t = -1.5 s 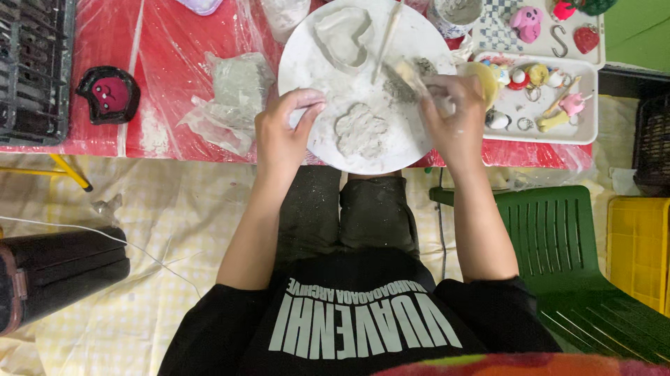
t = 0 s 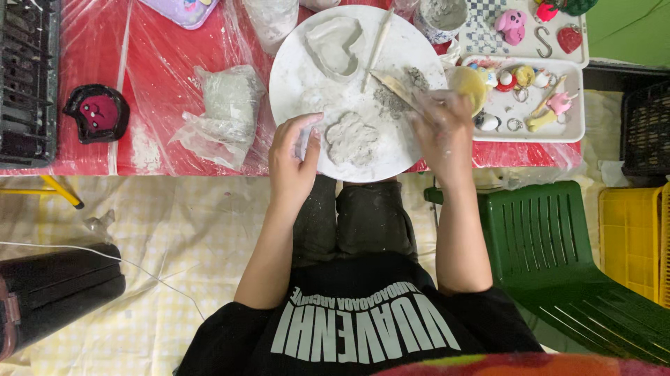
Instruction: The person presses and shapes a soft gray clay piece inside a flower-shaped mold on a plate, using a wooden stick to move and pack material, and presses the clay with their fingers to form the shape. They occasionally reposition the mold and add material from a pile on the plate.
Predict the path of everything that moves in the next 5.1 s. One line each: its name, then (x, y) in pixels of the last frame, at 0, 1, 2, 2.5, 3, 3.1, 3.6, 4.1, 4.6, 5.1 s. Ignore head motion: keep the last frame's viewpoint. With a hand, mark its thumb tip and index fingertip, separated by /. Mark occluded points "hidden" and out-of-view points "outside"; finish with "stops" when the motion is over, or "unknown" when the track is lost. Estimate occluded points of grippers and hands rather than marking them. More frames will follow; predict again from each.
left hand: (315, 132)/(318, 117) (355, 116)/(359, 99) (373, 98)/(375, 81) (338, 92)/(339, 75) (352, 154)/(357, 133) (353, 164)/(360, 142) (350, 173)/(362, 151) (326, 149)/(323, 116) (331, 138)/(325, 102) (346, 153)/(349, 123)
right hand: (418, 113)/(417, 94) (418, 105)/(425, 88) (422, 101)/(427, 88) (429, 87)/(435, 77) (431, 82)/(438, 69) (429, 87)/(436, 75) (426, 102)/(429, 92) (420, 121)/(425, 110) (414, 129)/(419, 118) (405, 128)/(408, 121)

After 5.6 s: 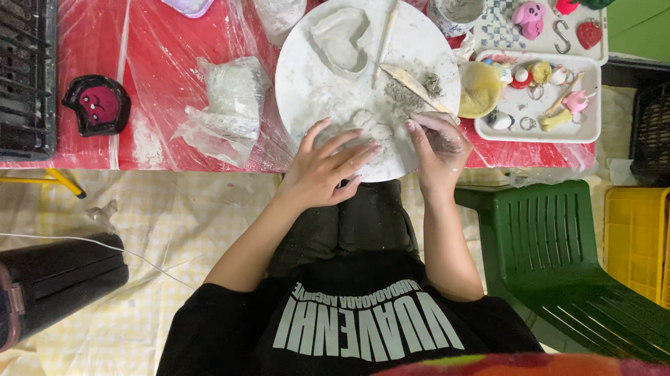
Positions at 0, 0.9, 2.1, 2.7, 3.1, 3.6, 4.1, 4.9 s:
left hand: (360, 176)/(379, 147) (337, 146)/(329, 107) (337, 140)/(343, 120) (342, 173)/(347, 142) (353, 181)/(359, 140) (367, 185)/(377, 150) (372, 174)/(370, 137) (365, 153)/(325, 99)

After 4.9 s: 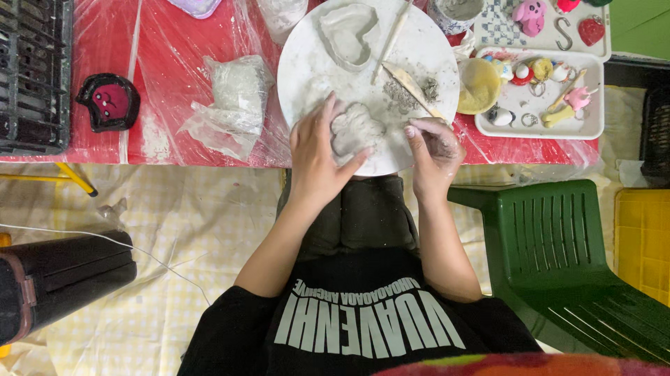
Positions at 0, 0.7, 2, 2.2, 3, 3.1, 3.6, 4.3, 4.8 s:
left hand: (367, 150)/(328, 97) (344, 142)/(344, 106) (331, 114)/(342, 95) (334, 120)/(344, 105) (326, 101)/(334, 87) (324, 107)/(333, 90) (331, 116)/(339, 100) stops
right hand: (409, 131)/(414, 124) (425, 117)/(430, 110) (424, 113)/(429, 107) (429, 111)/(431, 108) (426, 136)/(430, 126) (420, 140)/(428, 127) (356, 134)/(356, 125) (372, 161)/(356, 135) (374, 161)/(357, 140)

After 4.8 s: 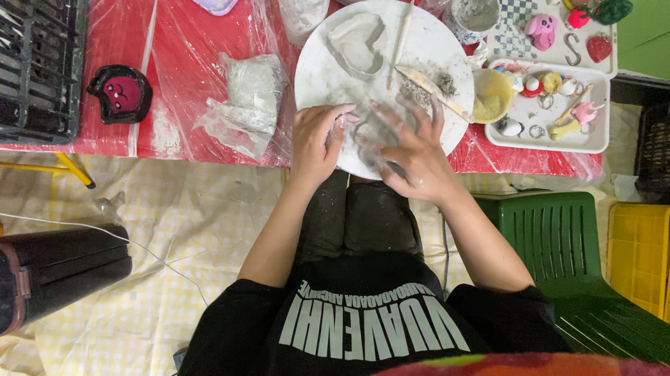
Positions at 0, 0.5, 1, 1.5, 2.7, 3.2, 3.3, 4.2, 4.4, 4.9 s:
left hand: (342, 122)/(351, 105) (342, 122)/(351, 105) (343, 123)/(350, 107) (341, 121)/(348, 104) (345, 133)/(350, 109) (340, 126)/(342, 102) (339, 126)/(341, 102) (349, 130)/(342, 96) (354, 130)/(344, 93) (364, 136)/(353, 99)
right hand: (381, 165)/(365, 144) (382, 158)/(364, 143) (388, 162)/(367, 148) (382, 164)/(365, 145) (389, 162)/(400, 148) (385, 165)/(398, 142) (388, 163)/(398, 142) (391, 151)/(404, 135) (400, 146)/(409, 124) (413, 139)/(422, 126)

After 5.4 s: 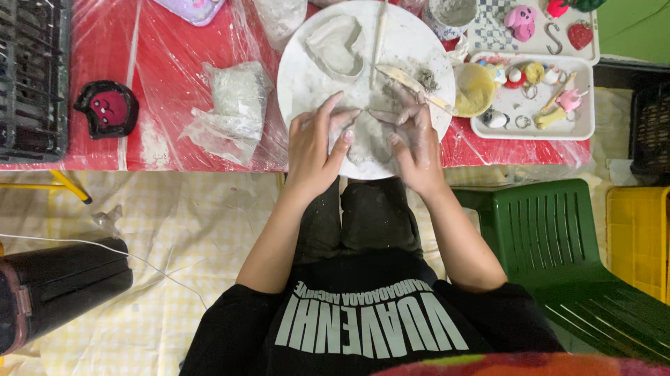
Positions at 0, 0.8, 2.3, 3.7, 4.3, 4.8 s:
left hand: (352, 132)/(339, 94) (369, 142)/(362, 98) (373, 173)/(360, 99) (379, 170)/(367, 100) (380, 169)/(366, 101) (381, 176)/(365, 104)
right hand: (399, 135)/(407, 119) (398, 150)/(410, 133) (385, 173)/(393, 165) (409, 179)/(417, 168) (411, 178)/(424, 170) (383, 200)/(401, 186)

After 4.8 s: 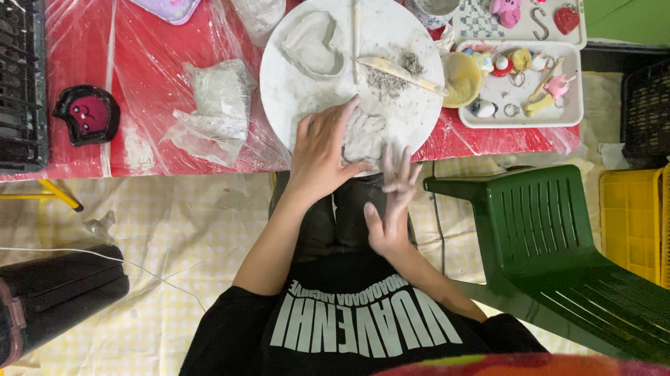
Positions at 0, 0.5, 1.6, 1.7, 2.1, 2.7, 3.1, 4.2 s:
flower-shaped gray clay piece: (363, 136) (371, 135) (381, 128) (385, 126) (395, 115) (393, 114) (393, 114) (383, 127)
left hand: (373, 171)/(352, 99) (371, 170)/(356, 103) (354, 165)/(346, 110) (355, 170)/(347, 116) (379, 175)/(365, 124) (380, 174)/(352, 123) (384, 174)/(352, 124) (360, 158)/(340, 114)
right hand: (375, 195)/(392, 180) (389, 193)/(406, 181) (373, 157)/(418, 119) (375, 152)/(418, 117) (396, 144)/(435, 119) (375, 141)/(415, 105) (373, 136)/(410, 104) (406, 151)/(432, 125)

